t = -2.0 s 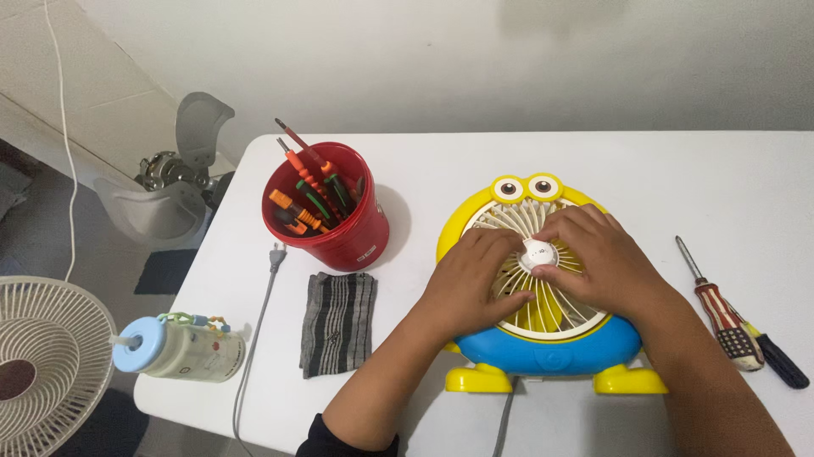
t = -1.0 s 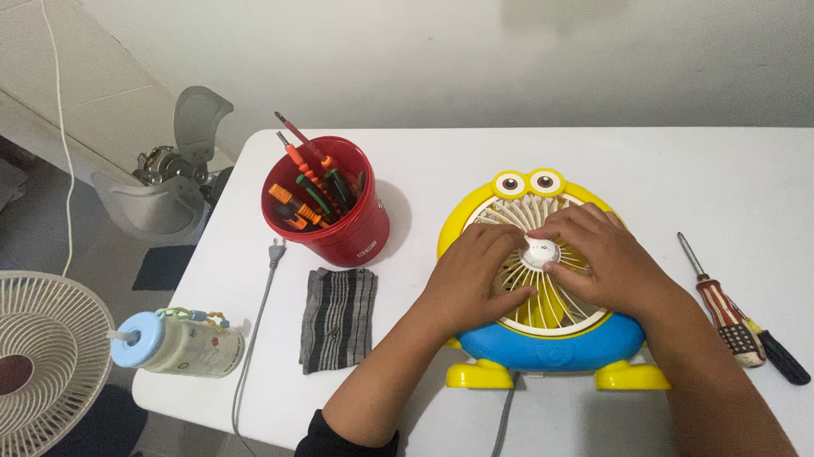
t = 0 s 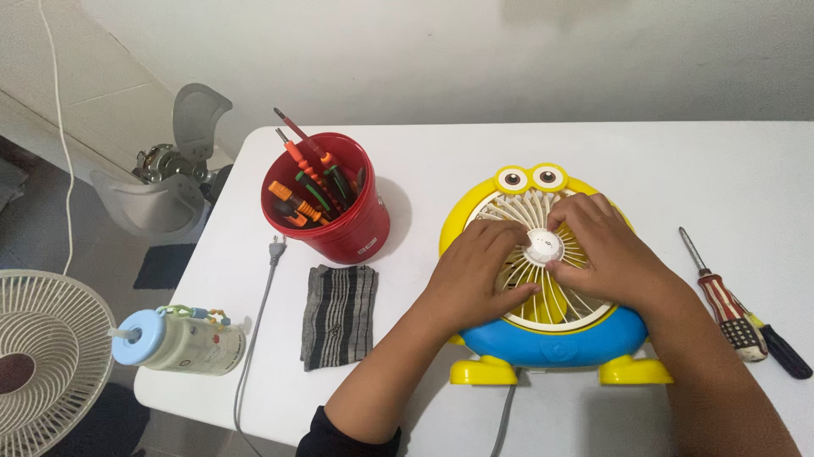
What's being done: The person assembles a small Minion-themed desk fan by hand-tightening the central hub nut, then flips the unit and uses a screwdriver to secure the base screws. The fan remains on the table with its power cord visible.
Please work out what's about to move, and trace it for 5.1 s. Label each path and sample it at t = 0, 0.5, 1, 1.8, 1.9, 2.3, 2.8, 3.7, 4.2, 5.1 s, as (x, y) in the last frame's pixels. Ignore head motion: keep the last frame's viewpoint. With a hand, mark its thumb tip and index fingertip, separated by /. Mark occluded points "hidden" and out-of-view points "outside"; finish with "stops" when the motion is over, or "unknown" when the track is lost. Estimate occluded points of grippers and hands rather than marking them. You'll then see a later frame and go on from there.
left hand: (535, 293)/(526, 241) (534, 292)/(525, 240) (536, 295)/(525, 240) (526, 259)/(518, 226) (524, 258)/(516, 228) (521, 255)/(513, 229) (520, 252)/(512, 230) (516, 248)/(511, 227) (521, 258)/(512, 230) (520, 258)/(512, 230)
right hand: (552, 271)/(556, 231) (550, 270)/(553, 228) (540, 272)/(549, 224) (543, 269)/(542, 229) (541, 269)/(543, 230) (535, 270)/(551, 236) (543, 268)/(531, 230) (538, 270)/(541, 231) (541, 269)/(529, 230) (542, 269)/(537, 231)

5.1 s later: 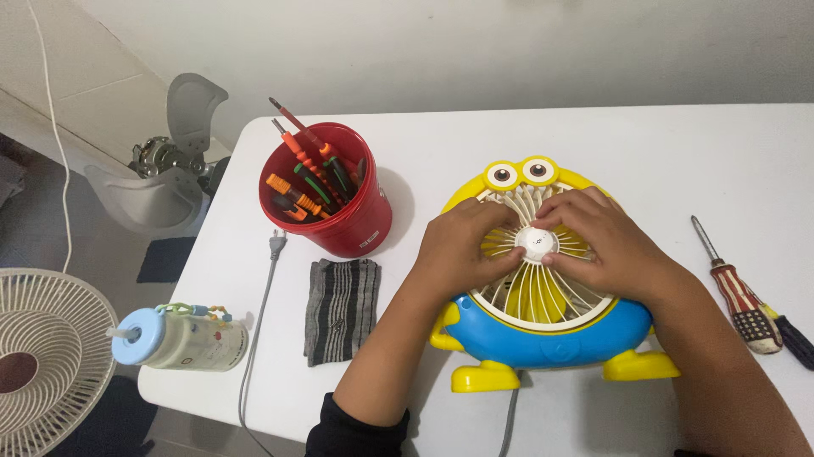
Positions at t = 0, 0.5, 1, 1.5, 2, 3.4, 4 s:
yellow and blue Minion desk fan: (543, 269) (543, 269) (543, 270) (544, 270) (534, 267) (526, 275) (464, 255)
left hand: (521, 255)/(513, 226) (518, 250)/(512, 228) (518, 248)/(512, 228) (509, 237)/(497, 214) (444, 277)/(423, 239) (426, 304)/(419, 291) (456, 299)/(422, 292)
right hand: (544, 265)/(539, 226) (536, 267)/(547, 220) (535, 267)/(549, 223) (540, 269)/(555, 230) (563, 308)/(566, 240) (588, 440)/(601, 372) (591, 429)/(603, 361)

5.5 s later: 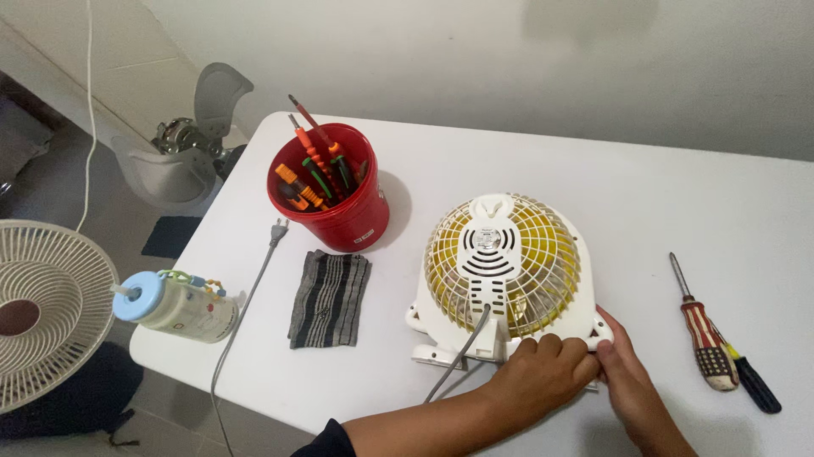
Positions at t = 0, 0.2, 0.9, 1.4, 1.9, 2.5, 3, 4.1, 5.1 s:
left hand: (578, 371)/(579, 359) (568, 370)/(576, 355) outside (305, 315)/(308, 291) (314, 308)/(318, 298) (326, 317)/(328, 302) outside/(477, 425) (432, 394)/(419, 363) (421, 382)/(409, 352)
right hand: (606, 334)/(592, 311) (590, 341)/(593, 311) (597, 349)/(610, 324) (625, 314)/(627, 303) (633, 320)/(636, 311) (632, 325)/(634, 313) outside (569, 387)/(580, 381) (555, 396)/(561, 382)

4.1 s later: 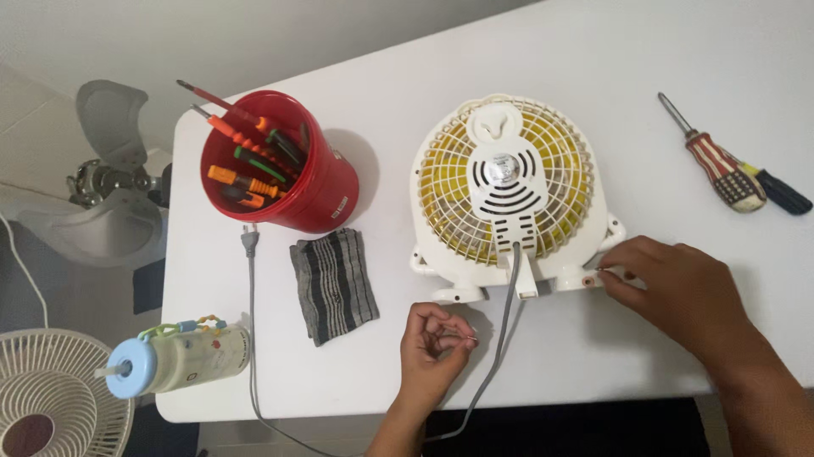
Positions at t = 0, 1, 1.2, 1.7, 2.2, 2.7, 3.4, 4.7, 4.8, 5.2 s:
black and yellow screwdriver: (763, 178) (763, 178) (763, 178) hidden hidden hidden (734, 186) (778, 104) (781, 97) (715, 176)
left hand: (471, 341)/(446, 318) (456, 334)/(432, 311) (446, 325)/(421, 305) (443, 308)/(444, 285) (450, 320)/(462, 292) (449, 316)/(454, 303) (457, 304)/(445, 288) (445, 276)/(432, 254) stops
right hand: (602, 279)/(611, 269) (592, 293)/(593, 277) (594, 295)/(597, 281) (596, 305)/(595, 283) (595, 303)/(589, 282) (648, 243)/(659, 218) (692, 185)/(707, 171) (747, 191)/(739, 183) (738, 188)/(730, 179) (721, 184)/(712, 173)

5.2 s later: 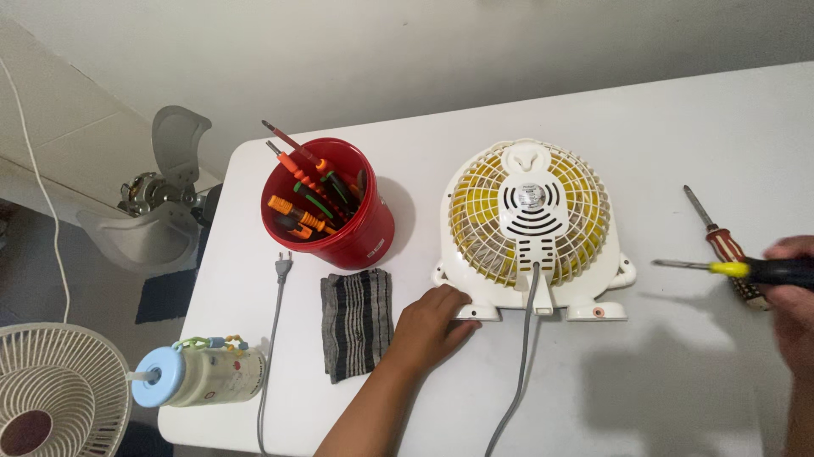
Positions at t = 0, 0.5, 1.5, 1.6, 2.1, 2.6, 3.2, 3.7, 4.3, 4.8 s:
black and yellow screwdriver: (750, 269) (635, 283) (621, 315) (620, 314) (623, 306) (617, 310) stops
right hand: (758, 278)/(748, 265) (640, 285)/(649, 267) (597, 330)/(599, 306) (594, 328)/(599, 305) (618, 316)/(616, 306) (621, 316)/(625, 308) (612, 333)/(632, 313) (638, 326)/(648, 308) (629, 333)/(641, 313) (614, 324)/(641, 310)

